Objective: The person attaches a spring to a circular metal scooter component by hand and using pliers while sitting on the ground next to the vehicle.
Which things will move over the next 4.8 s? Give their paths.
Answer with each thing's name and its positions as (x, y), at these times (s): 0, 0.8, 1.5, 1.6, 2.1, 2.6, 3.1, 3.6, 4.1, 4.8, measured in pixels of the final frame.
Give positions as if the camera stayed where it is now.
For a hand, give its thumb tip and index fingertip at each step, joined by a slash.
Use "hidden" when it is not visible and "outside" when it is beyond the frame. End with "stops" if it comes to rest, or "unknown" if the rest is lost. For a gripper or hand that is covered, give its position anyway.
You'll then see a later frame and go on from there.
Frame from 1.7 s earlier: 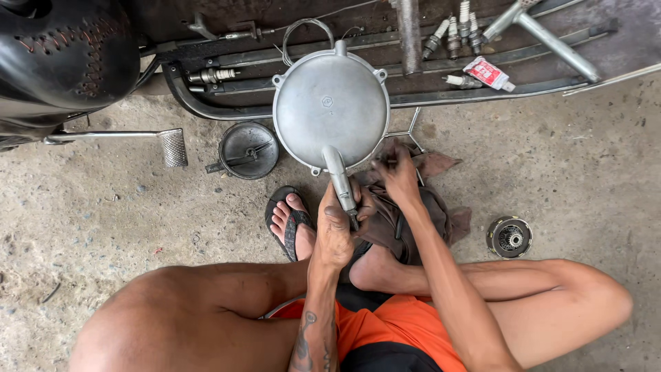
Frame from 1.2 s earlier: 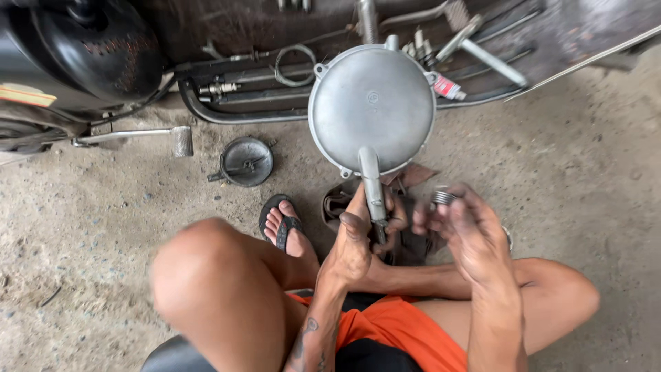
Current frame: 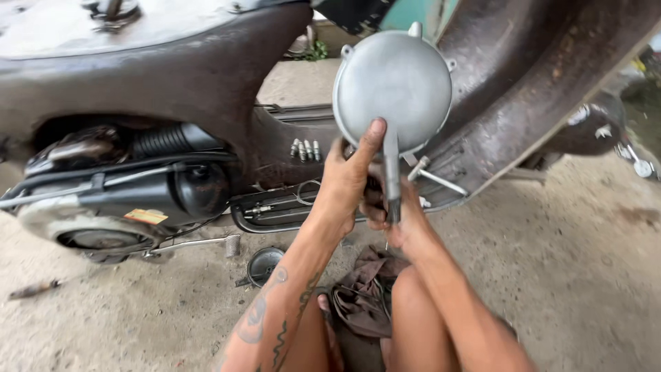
round silver clutch cover: (393, 93) (332, 110) (269, 173) (279, 170) (291, 172) (287, 168) (281, 177) (264, 173) (271, 168) (274, 170)
small metal coil spring: hidden hidden (319, 230) (320, 225) (317, 237) (307, 237) (300, 240) (300, 242) (298, 238) (293, 237)
left hand: (385, 119)/(371, 132) (313, 165)/(309, 138) (260, 196)/(267, 186) (269, 197)/(276, 186) (280, 198)/(278, 197) (281, 196)/(279, 193) (272, 198)/(278, 205) (263, 203)/(267, 209) (264, 195)/(267, 202) (256, 192)/(268, 193)
right hand: (367, 163)/(372, 183) (329, 175)/(323, 188) (327, 226)/(325, 235) (328, 226)/(325, 233) (324, 242)/(321, 253) (312, 241)/(314, 249) (301, 247)/(306, 246) (303, 244)/(308, 249) (303, 241)/(306, 245) (302, 239)/(302, 232)

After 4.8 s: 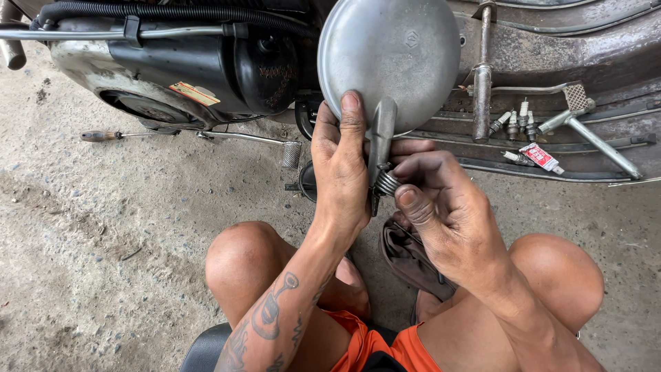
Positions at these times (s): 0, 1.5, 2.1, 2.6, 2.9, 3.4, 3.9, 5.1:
round silver clutch cover: (388, 60) (400, 62) (389, 67) (392, 67) (382, 67) (378, 69) (386, 75) (374, 88)
small metal coil spring: (387, 183) (393, 191) (393, 199) (393, 196) (402, 186) (409, 206) (401, 196) (389, 193)
left hand: (351, 96)/(363, 98) (374, 107)/(370, 104) (370, 102)/(369, 104) (369, 98)/(372, 103) (360, 95)/(365, 100) (362, 96)/(366, 103) (371, 99)/(372, 112) (357, 100)/(365, 118)
right hand: (403, 193)/(400, 177) (412, 209)/(419, 174) (399, 211)/(395, 201) (400, 212)/(393, 212) (407, 207)/(403, 190) (406, 202)/(416, 192) (406, 185)/(394, 162) (395, 201)/(392, 197)

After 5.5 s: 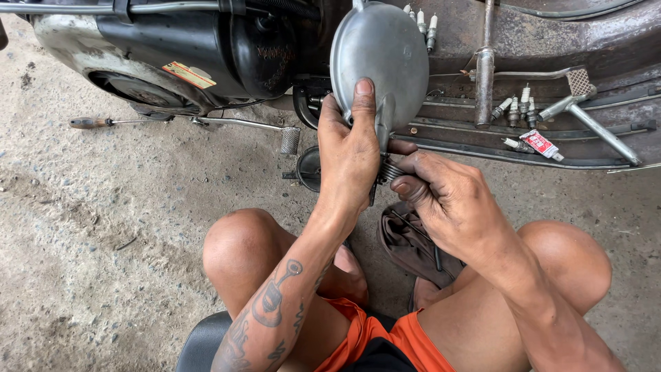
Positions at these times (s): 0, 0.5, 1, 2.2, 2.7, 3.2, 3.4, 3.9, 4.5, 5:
round silver clutch cover: (379, 67) (389, 60) (390, 53) (412, 54) (397, 72) (394, 71) (389, 70) (385, 66) (381, 56) (393, 66)
small metal coil spring: (391, 173) (389, 175) (388, 173) hidden (389, 183) (390, 182) (382, 178) stops
left hand: (361, 81)/(365, 103) (362, 77)/(371, 90) (370, 81)/(371, 96) (391, 94)/(382, 101) (374, 81)/(375, 98) (366, 74)/(374, 89) (362, 72)/(371, 91) (366, 78)/(361, 103) (361, 80)/(359, 100) (368, 77)/(372, 95)
right hand: (397, 183)/(388, 165) (393, 186)/(400, 198) (392, 176)/(391, 191) (394, 174)/(406, 207) (390, 192)/(404, 220) (396, 186)/(392, 212) (389, 185)/(387, 210) (381, 179)/(386, 203) (389, 173)/(390, 198) (383, 183)/(402, 212)

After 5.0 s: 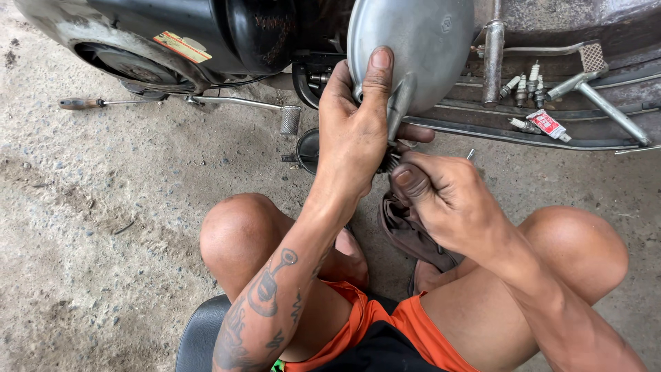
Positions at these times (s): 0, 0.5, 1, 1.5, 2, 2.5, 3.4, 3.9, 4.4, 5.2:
round silver clutch cover: (410, 41) (424, 42) (406, 38) (425, 35) (423, 33) (407, 25) (412, 45) (448, 133) (441, 120) (433, 124)
small metal coil spring: (393, 161) (400, 174) (396, 166) (394, 166) (392, 166) (403, 169) (410, 168) (449, 195) (438, 170) (435, 176)
left hand: (383, 54)/(385, 75) (399, 57)/(395, 79) (386, 60)/(376, 83) (406, 69)/(388, 85) (379, 57)/(386, 73) (368, 47)/(373, 57) (388, 50)/(389, 74) (434, 135)/(418, 147) (436, 128)/(404, 141) (420, 183)/(424, 162)
right hand: (396, 170)/(415, 201) (405, 183)/(392, 205) (403, 171)/(400, 194) (396, 167)/(403, 196) (395, 176)/(405, 170) (409, 174)/(406, 188) (413, 183)/(414, 186) (449, 194)/(448, 201) (437, 170)/(438, 182) (429, 180)/(432, 193)

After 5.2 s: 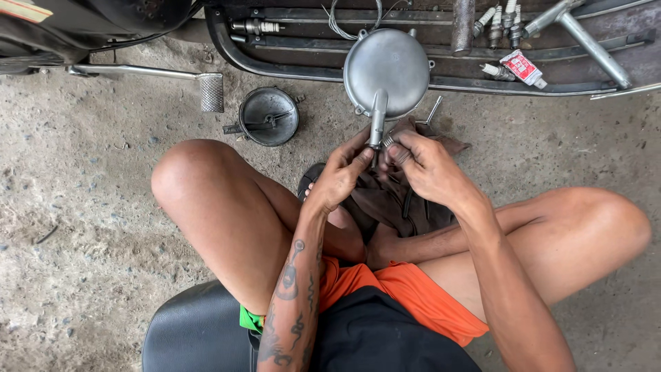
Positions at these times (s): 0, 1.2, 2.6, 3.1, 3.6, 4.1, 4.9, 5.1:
round silver clutch cover: (386, 73) (381, 67) (380, 60) (388, 66) (381, 63) (378, 62) (384, 65) (383, 65)
small metal coil spring: (390, 143) (376, 137) (377, 134) (379, 133) (379, 137) (372, 136) stops
left hand: (376, 149)/(379, 123) (374, 145)/(375, 123) (380, 153)/(367, 120) (381, 154)/(387, 138) (380, 151)/(385, 127) (379, 144)/(385, 117) (374, 141)/(377, 124) (372, 143)/(375, 125)
right hand: (384, 148)/(388, 163) (375, 136)/(375, 149) (381, 133)/(379, 147) (384, 132)/(383, 146) (384, 135)/(383, 151) (371, 134)/(377, 146) (370, 130)/(373, 143) (364, 138)/(371, 145)

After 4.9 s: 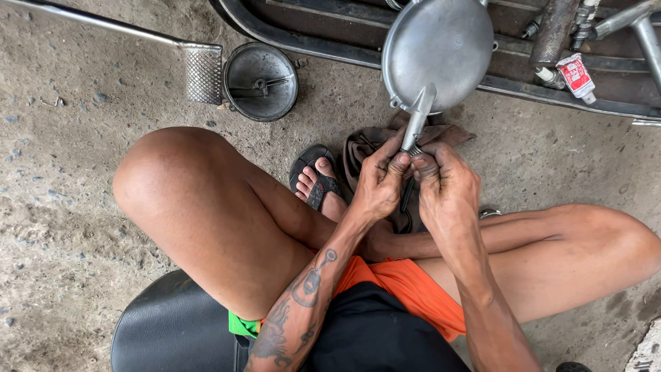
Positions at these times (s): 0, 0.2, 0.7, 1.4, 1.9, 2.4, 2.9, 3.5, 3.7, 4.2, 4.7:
right hand: (417, 148)/(414, 161) (409, 159)/(412, 164) (406, 155)/(418, 150) (408, 151)/(420, 146) (412, 145)/(421, 145) (413, 145)/(420, 147) (406, 157)/(425, 151) (403, 153)/(424, 157) (401, 158)/(426, 146) (423, 162)/(432, 144) (419, 134)/(423, 125)

